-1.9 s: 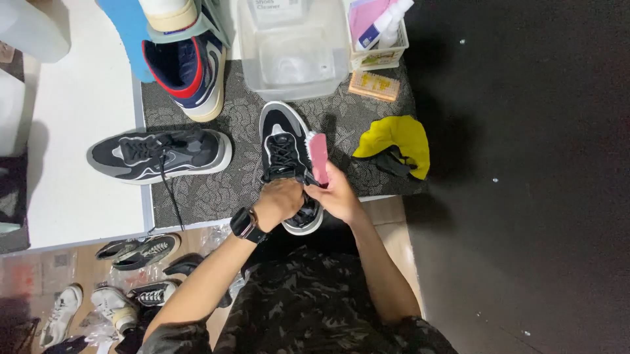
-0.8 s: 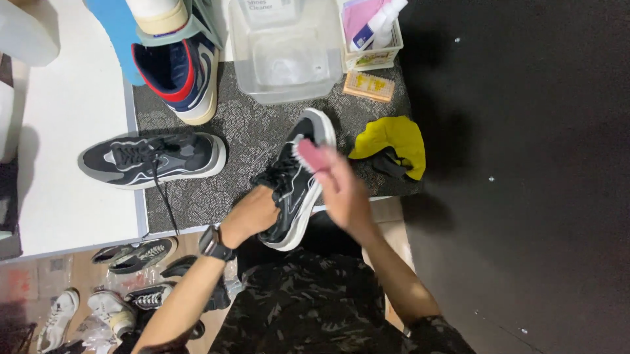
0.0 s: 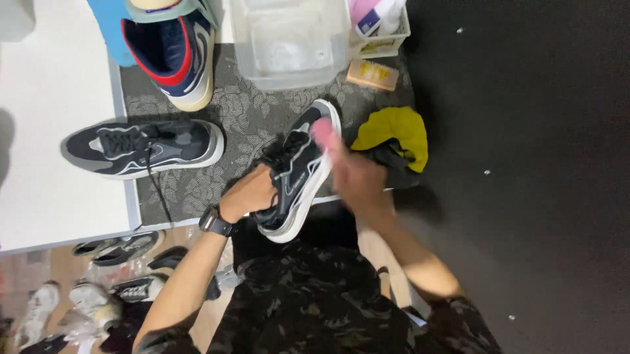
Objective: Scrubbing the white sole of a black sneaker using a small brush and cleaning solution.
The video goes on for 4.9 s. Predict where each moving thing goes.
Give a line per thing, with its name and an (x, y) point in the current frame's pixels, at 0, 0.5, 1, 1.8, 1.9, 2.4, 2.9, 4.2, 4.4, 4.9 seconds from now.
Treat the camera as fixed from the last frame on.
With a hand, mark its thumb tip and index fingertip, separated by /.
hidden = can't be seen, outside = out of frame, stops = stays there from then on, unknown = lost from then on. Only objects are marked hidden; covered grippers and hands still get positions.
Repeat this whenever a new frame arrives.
black and grey sneaker with white sole: (297, 172) (302, 172) (287, 169) (282, 169) (287, 165) (303, 173) (312, 170) (305, 167) (301, 175) (307, 173)
pink brush with white bristles: (327, 138) (332, 137) (327, 141) (302, 149) (279, 177) (318, 144) (354, 171) (320, 173) stops
left hand: (283, 188)/(289, 185) (286, 199)/(289, 196) (280, 187)/(289, 176) (277, 181)/(280, 184) (276, 176)/(278, 181) (287, 190)/(295, 187) (320, 223)/(309, 214) (289, 211)/(292, 189) (282, 212)/(283, 184) (282, 215)/(280, 183)
right hand: (332, 153)/(329, 128) (339, 155)/(336, 144) (331, 160)/(326, 136) (310, 172)/(301, 149) (297, 204)/(285, 175) (325, 161)/(321, 156) (358, 186)/(362, 169) (326, 191)/(329, 166) (317, 184)/(312, 152) (328, 191)/(319, 171)

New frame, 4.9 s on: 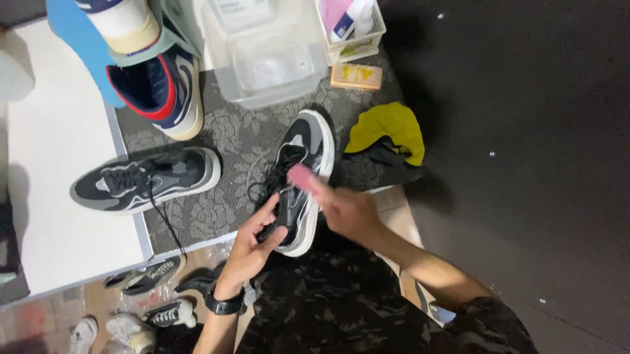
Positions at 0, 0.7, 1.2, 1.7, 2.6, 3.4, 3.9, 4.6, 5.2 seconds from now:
black and grey sneaker with white sole: (299, 183) (304, 182) (300, 174) (299, 163) (303, 135) (287, 129) (288, 146) (267, 150) (291, 138)
pink brush with white bristles: (306, 181) (371, 171) (314, 188) (379, 156) (316, 148) (292, 164) (325, 138) (305, 126) (317, 151)
left hand: (280, 227)/(275, 196) (284, 255)/(286, 242) (273, 203)/(277, 226) (282, 177)/(295, 187) (276, 163)/(301, 147) (250, 166)/(269, 165) (260, 164)/(283, 152) (244, 179)/(264, 158) (280, 141)/(287, 155)
right hand: (322, 198)/(309, 179) (378, 187)/(382, 164) (317, 203)/(306, 182) (406, 184)/(398, 161) (327, 171)/(330, 153) (308, 190)/(307, 181) (345, 158)/(340, 137) (338, 143)/(314, 117) (325, 165)/(320, 186)

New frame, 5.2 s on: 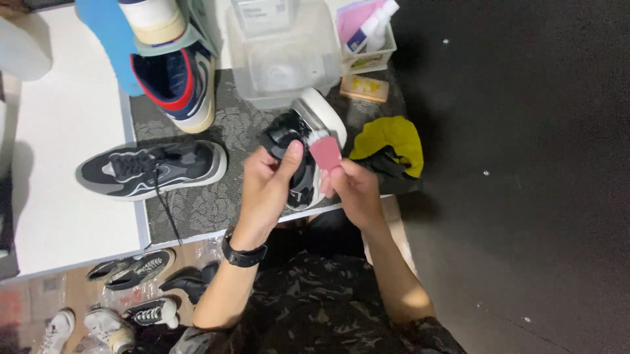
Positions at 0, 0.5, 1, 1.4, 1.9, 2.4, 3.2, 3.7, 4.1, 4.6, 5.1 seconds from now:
black and grey sneaker with white sole: (303, 138) (288, 143) (281, 145) (282, 148) (284, 160) (289, 167) (299, 166) (310, 180) (314, 179) (294, 190) (302, 187)
pink brush with white bristles: (326, 153) (317, 164) (311, 175) (313, 167) (313, 151) (324, 161) (342, 140) (305, 170) (321, 158) (290, 185) (285, 156)
left hand: (294, 140)/(298, 154) (277, 143)/(290, 156) (271, 136)/(285, 148) (273, 148)/(284, 157) (299, 163)/(300, 176) (321, 171)/(311, 178) (306, 180)/(320, 202) (362, 181)/(357, 209) (361, 178)/(366, 175) (363, 194)/(356, 196) (354, 184)/(351, 182)
right hand: (332, 167)/(325, 187) (321, 171)/(314, 201) (314, 182)/(314, 215) (321, 180)/(324, 212) (325, 159)/(334, 195) (339, 149)/(342, 151) (365, 126)/(367, 123) (326, 128)/(352, 168) (361, 144)/(357, 138) (325, 147)/(316, 144) (315, 134)/(318, 134)

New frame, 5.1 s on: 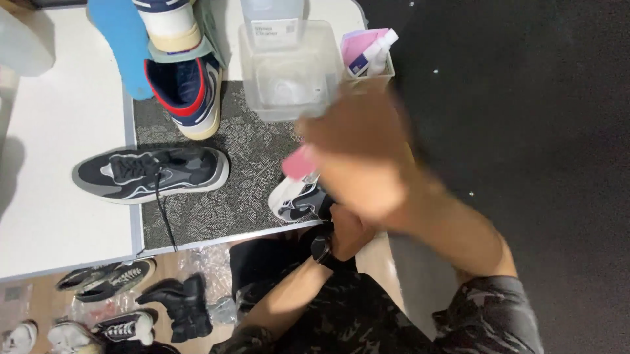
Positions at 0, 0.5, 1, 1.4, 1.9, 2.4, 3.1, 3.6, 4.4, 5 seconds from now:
black and grey sneaker with white sole: (303, 197) (302, 191) (311, 184) (291, 172) (276, 159) (272, 156) (281, 154) (294, 160) (281, 182) (271, 177)
pink brush with white bristles: (299, 162) (295, 152) (300, 147) (296, 138) (305, 170) (304, 169) (304, 178) (322, 211) (359, 183) (320, 152)
left hand: (354, 195)/(350, 193) (337, 194)/(349, 192) (320, 194)/(319, 190) (276, 187)/(287, 175) (241, 143)/(256, 148) (237, 143)/(246, 145) (246, 133)/(259, 137) (263, 137)/(272, 145) (263, 239)/(253, 233) (269, 237)/(267, 223)
right hand: (329, 143)/(330, 143) (309, 124)/(323, 124) (350, 134)/(348, 135) (321, 134)/(338, 150) (314, 172)/(320, 195) (325, 169)/(327, 187) (318, 180)/(321, 192) (339, 202)/(338, 208) (369, 193)/(362, 205) (333, 141)/(331, 144)

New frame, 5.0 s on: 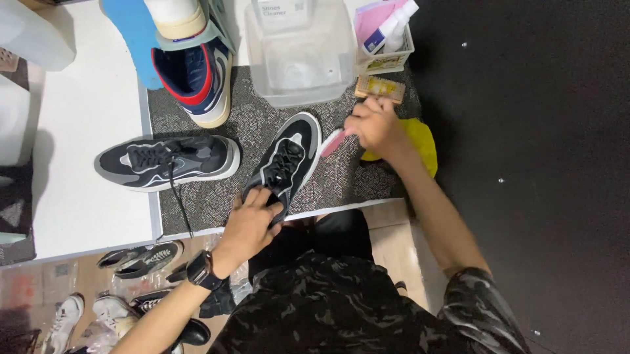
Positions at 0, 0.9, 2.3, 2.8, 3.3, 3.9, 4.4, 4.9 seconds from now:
black and grey sneaker with white sole: (283, 167) (288, 169) (286, 172) (284, 175) (288, 193) (285, 191) (285, 183) (284, 173)
pink brush with white bristles: (334, 143) (340, 133) (313, 160) (301, 158) (294, 180) (297, 170) (335, 137) (340, 140)
left hand: (280, 228)/(279, 214) (272, 229)/(275, 223) (265, 227)/(265, 222) (271, 227)/(268, 223) (281, 232)/(283, 232) (282, 229)/(284, 231) (279, 226)/(281, 229) (273, 222)/(266, 221)
right hand: (347, 131)/(345, 134) (340, 131)/(350, 120) (332, 156)/(339, 169) (319, 161)/(333, 171) (312, 188)/(324, 199) (310, 181)/(323, 193) (338, 167)/(343, 181) (343, 162)/(353, 173)

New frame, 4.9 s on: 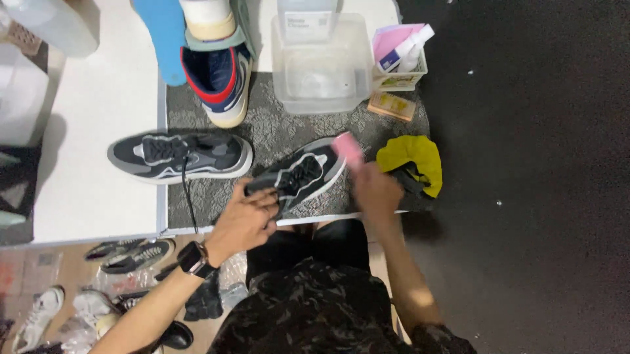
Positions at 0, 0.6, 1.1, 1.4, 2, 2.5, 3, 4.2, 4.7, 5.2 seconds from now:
black and grey sneaker with white sole: (293, 179) (296, 179) (297, 180) (296, 182) (298, 200) (299, 193) (306, 182) (307, 188) (302, 186) (296, 206)
pink brush with white bristles: (348, 151) (328, 176) (342, 167) (352, 174) (379, 144) outside (468, 222) (391, 185) (332, 174) (323, 176)
left hand: (279, 226)/(272, 225) (272, 191)/(266, 197) (287, 183)/(287, 187) (279, 177)/(281, 183) (286, 203)/(287, 197) (278, 180)/(290, 187) (294, 193)/(280, 197) (278, 204)/(270, 206) (282, 209)/(276, 211) (291, 219)/(286, 221)
right hand: (350, 172)/(359, 184) (338, 191)/(343, 195) (344, 186)/(345, 192) (360, 193)/(355, 192) (347, 143)/(360, 164) (340, 22)/(377, 43) (426, 195)/(423, 216) (372, 184)/(388, 163) (344, 184)/(344, 163) (344, 188)/(329, 163)

